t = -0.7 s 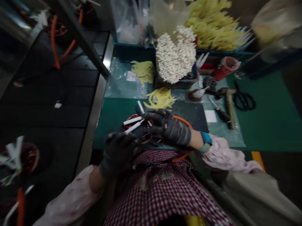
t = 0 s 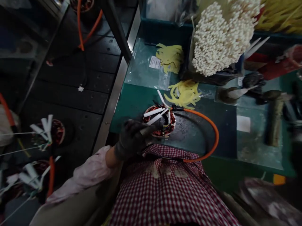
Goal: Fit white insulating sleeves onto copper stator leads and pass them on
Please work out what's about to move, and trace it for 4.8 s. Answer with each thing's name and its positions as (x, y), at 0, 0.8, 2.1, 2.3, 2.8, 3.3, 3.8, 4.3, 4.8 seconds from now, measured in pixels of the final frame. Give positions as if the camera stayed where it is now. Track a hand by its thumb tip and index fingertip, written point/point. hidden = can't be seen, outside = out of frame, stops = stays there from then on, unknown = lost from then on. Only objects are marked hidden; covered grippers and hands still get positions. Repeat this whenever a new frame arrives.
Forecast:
copper stator with white sleeves and orange cable: (160, 121) (161, 120) (161, 119) (162, 119) (162, 121) (162, 120) (159, 119) (168, 122) (165, 118)
black-handled awl: (226, 120) (177, 115) (185, 118) (184, 123) (177, 148) (184, 122) (274, 121) (267, 121) (261, 121)
left hand: (154, 137)/(155, 127) (160, 133)/(154, 122) (161, 135)/(155, 123) (161, 133)/(161, 124) (162, 133)/(164, 124) (164, 132)/(164, 125) (166, 132)/(175, 123) (177, 125)/(180, 123) (182, 133)/(190, 121)

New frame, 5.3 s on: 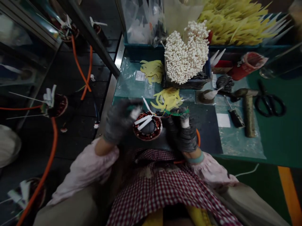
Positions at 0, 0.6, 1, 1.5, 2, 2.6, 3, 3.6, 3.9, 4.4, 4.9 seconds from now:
copper stator with white sleeves and orange cable: (147, 127) (147, 127) (147, 127) (147, 127) (148, 126) (148, 126) (149, 130) (149, 132) (149, 133) (149, 132) (159, 134)
curved yellow insulating strip: hidden (160, 96) (164, 103) (175, 115) (166, 114) (147, 128) hidden hidden hidden hidden hidden
right hand: (174, 116)/(170, 113) (166, 125)/(161, 123) (167, 114)/(163, 113) (171, 117)/(166, 114) (170, 104)/(155, 105) (144, 134)/(140, 129) (149, 141)/(144, 139) (150, 145)/(147, 143) (149, 145)/(145, 142) (158, 144)/(149, 137) (160, 137)/(161, 117)

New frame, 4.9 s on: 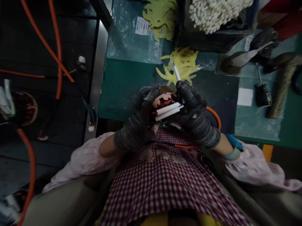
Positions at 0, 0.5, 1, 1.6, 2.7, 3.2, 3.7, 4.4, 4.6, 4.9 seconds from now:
copper stator with white sleeves and orange cable: (167, 108) (166, 107) (167, 109) (176, 107) (177, 105) (170, 103) stops
black-handled awl: (262, 93) (262, 93) (262, 93) (262, 93) (262, 93) (237, 108) (205, 127) (190, 123) (190, 123) (221, 111)
left hand: (164, 123)/(161, 90) (159, 121)/(163, 91) (171, 126)/(163, 92) (174, 117)/(177, 89) (172, 113)/(179, 87) (171, 115)/(171, 84) (174, 117)/(167, 88) (168, 115)/(167, 89) (169, 115)/(168, 89) (171, 116)/(166, 90)
right hand: (165, 113)/(170, 87) (164, 114)/(174, 86) (164, 113)/(172, 91) (179, 112)/(182, 89) (172, 118)/(170, 104) (240, 91)/(244, 77) (217, 136)/(199, 117) (196, 125)/(166, 121) (192, 124)/(167, 125) (194, 126)/(174, 130)

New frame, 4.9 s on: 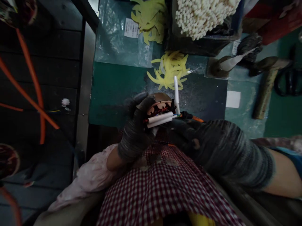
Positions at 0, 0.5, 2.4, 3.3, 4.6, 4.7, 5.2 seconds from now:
copper stator with white sleeves and orange cable: (159, 112) (166, 112) (151, 101) (152, 100) (153, 100) (153, 99) (150, 100)
black-handled awl: (212, 115) (249, 98) hidden (243, 119) stops
white tie cord: hidden hidden (207, 42) hidden (160, 111) (159, 109) (159, 105)
left hand: (162, 122)/(155, 98) (156, 120)/(165, 93) (155, 115)/(159, 105) (159, 116)/(156, 110) (161, 116)/(160, 111) stops
right hand: (183, 133)/(165, 136) (228, 102)/(239, 88) (205, 39)/(207, 36) unknown

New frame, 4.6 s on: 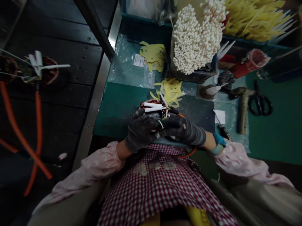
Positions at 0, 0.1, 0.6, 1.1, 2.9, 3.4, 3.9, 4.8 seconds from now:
copper stator with white sleeves and orange cable: (154, 114) (154, 113) (152, 114) (152, 114) (149, 112) (148, 112) (145, 113) (148, 112)
white tie cord: (160, 124) (160, 122) (160, 118) (165, 124) hidden (150, 126) (150, 127) (150, 124)
left hand: (161, 128)/(160, 123) (161, 128)/(160, 124) (161, 126)/(159, 124) (161, 126)/(159, 123) (150, 128)/(149, 123) (150, 127)/(150, 118) (149, 128)/(151, 121) (149, 128)/(150, 122)
right hand: (161, 132)/(156, 130) (162, 134)/(157, 133) (159, 105)/(153, 104) (166, 117)/(157, 111) unknown

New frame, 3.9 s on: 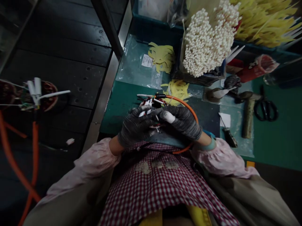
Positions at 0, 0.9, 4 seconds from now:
copper stator with white sleeves and orange cable: (152, 114) (155, 113) (148, 106)
white tie cord: (157, 127) (157, 124) (140, 120)
left hand: (155, 128)/(157, 121) (155, 128)/(156, 122) (146, 122)/(146, 116)
right hand: (159, 116)/(152, 115) (156, 131)/(152, 129) (149, 128)/(149, 122)

